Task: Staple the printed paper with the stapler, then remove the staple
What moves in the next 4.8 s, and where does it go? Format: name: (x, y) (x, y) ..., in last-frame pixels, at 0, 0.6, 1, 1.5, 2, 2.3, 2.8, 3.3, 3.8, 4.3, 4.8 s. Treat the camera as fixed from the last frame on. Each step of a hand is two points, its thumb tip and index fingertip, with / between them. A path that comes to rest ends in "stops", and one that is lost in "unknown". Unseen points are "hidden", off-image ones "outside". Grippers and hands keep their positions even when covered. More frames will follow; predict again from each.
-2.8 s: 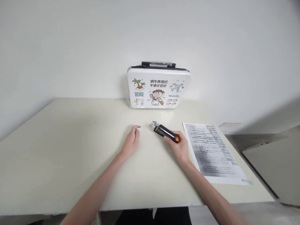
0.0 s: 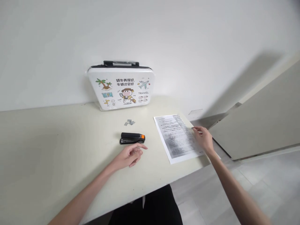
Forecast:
black stapler with orange button: (132, 138) (132, 138) (132, 138) (132, 138) (132, 138) (132, 138) (131, 141) (145, 139) (177, 137) (156, 134) (106, 131)
printed paper: (177, 137) (177, 137) (177, 137) (177, 137) (177, 137) (177, 137) (177, 137) (177, 137) (179, 138) (155, 165) (109, 188)
left hand: (143, 150)/(147, 151) (144, 151)/(147, 153) (133, 149)/(127, 162) (115, 144)/(110, 154) (118, 148)/(113, 155) (118, 148)/(114, 155) (119, 148)/(115, 155) (126, 151)/(125, 154) (175, 148)/(173, 134) (142, 176)/(146, 159) (94, 203)/(102, 184)
right hand: (194, 129)/(193, 129) (199, 135)/(199, 133) (174, 151)/(171, 153) (171, 152)/(168, 154) (161, 149)/(159, 147) (142, 147)/(141, 135) (132, 143)/(134, 140) (145, 142)/(149, 139) (176, 140)/(179, 138) (156, 136)/(159, 133) (108, 135)/(110, 130)

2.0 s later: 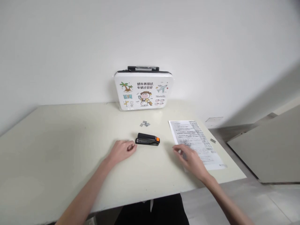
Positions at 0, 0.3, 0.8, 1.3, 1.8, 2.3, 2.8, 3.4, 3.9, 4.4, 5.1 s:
black stapler with orange button: (148, 139) (148, 139) (146, 139) (161, 139) (196, 142) (172, 136) (124, 128) (122, 127) stops
printed paper: (194, 144) (194, 144) (194, 144) (194, 144) (196, 144) (169, 166) (126, 180) (118, 173) (120, 172) (119, 169) (119, 169)
left hand: (134, 145)/(129, 151) (134, 145)/(130, 151) (135, 145)/(130, 151) (141, 149)/(140, 151) (190, 153)/(190, 139) (155, 175)/(160, 160) (112, 191)/(119, 175) (103, 181)/(107, 167) (100, 146)/(102, 147) stops
right hand: (176, 152)/(173, 150) (157, 147)/(156, 135) (148, 142)/(149, 140) (161, 143)/(164, 141) (194, 145)/(196, 143) (172, 139)/(174, 136) (126, 131)/(128, 127) (140, 134)/(140, 129) (162, 141)/(161, 142) (159, 141)/(159, 142) (123, 131)/(123, 125)

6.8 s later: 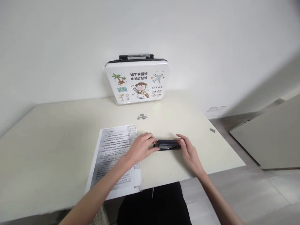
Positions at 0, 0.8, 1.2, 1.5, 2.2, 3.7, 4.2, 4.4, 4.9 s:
black stapler with orange button: (167, 144) (167, 145) (167, 144) (167, 144) (167, 145) (168, 144) (167, 152) stops
silver staple strip: (139, 118) (139, 118) (138, 116) (139, 123) (141, 141) (149, 145) hidden hidden hidden
left hand: (160, 148)/(156, 146) (137, 129)/(138, 126) (139, 118)/(139, 117) (136, 118)/(137, 119) (140, 140)/(143, 139) (150, 148)/(150, 147) (150, 163)/(149, 159) (158, 162)/(156, 150) (148, 163)/(147, 149)
right hand: (182, 140)/(176, 136) (180, 141)/(176, 138) (180, 140)/(175, 138) (180, 140)/(175, 138) (180, 140)/(175, 138) (181, 140)/(175, 139) (171, 153)/(170, 147) stops

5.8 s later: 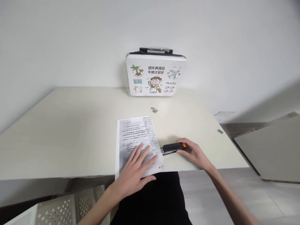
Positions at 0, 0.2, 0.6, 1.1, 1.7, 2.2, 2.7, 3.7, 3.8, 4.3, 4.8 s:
black stapler with orange button: (174, 148) (174, 148) (169, 150) (167, 150) (166, 150) (166, 151) (164, 151) (166, 151) (168, 151) (186, 146) (194, 141)
printed paper: (138, 146) (138, 146) (137, 146) (140, 146) (143, 146) (143, 146) (142, 145) (138, 148) (135, 148) (135, 150) (161, 148)
left hand: (155, 179)/(158, 156) (156, 175)/(155, 149) (164, 162)/(162, 142) (168, 161)/(161, 138) (171, 160)/(163, 137) (171, 160)/(164, 138) (170, 158)/(164, 137) (163, 161)/(158, 139) (159, 161)/(156, 140) (125, 156)/(125, 138) (150, 155)/(150, 137)
right hand: (178, 151)/(176, 145) (180, 148)/(178, 143) (168, 140)/(164, 135) (163, 140)/(159, 136) (163, 140)/(158, 135) (163, 141)/(158, 135) (163, 142)/(159, 134) (166, 148)/(162, 143) (168, 154)/(167, 148) (187, 149)/(187, 145) (195, 144)/(196, 140)

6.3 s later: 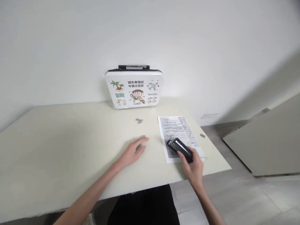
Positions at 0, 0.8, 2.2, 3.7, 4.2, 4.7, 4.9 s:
black stapler with orange button: (180, 149) (143, 136) (141, 137) (143, 134) (142, 135) (132, 131) (122, 127)
left hand: (145, 147)/(148, 141) (124, 137)/(124, 139) (117, 131)/(117, 130) (113, 133)/(120, 132) (130, 144)/(134, 136) (114, 136)/(114, 139) (113, 136)/(112, 138)
right hand: (181, 153)/(184, 149) (142, 139)/(144, 134) (147, 132)/(145, 134) (149, 137)/(144, 136) (148, 138)/(143, 136) (132, 133)/(134, 129) (123, 130)/(124, 126)

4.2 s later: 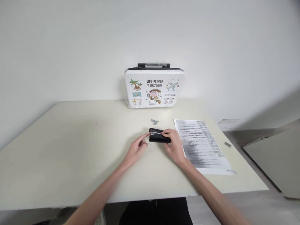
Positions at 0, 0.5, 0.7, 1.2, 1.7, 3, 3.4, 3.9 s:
black stapler with orange button: (160, 136) (148, 130) (138, 126) (136, 123) stops
silver staple strip: hidden hidden hidden (132, 142) (138, 146) hidden (226, 148) hidden
left hand: (147, 144)/(151, 136) (132, 134)/(131, 138) (130, 134)/(130, 136) (128, 132)/(134, 129) (137, 132)/(144, 134) (140, 132)/(142, 132) stops
right hand: (166, 140)/(162, 137) (149, 133)/(151, 128) (139, 128)/(140, 124) (139, 131)/(138, 126) (138, 149)/(137, 144) (234, 152)/(228, 144) (232, 147)/(230, 146) (231, 147)/(230, 148)

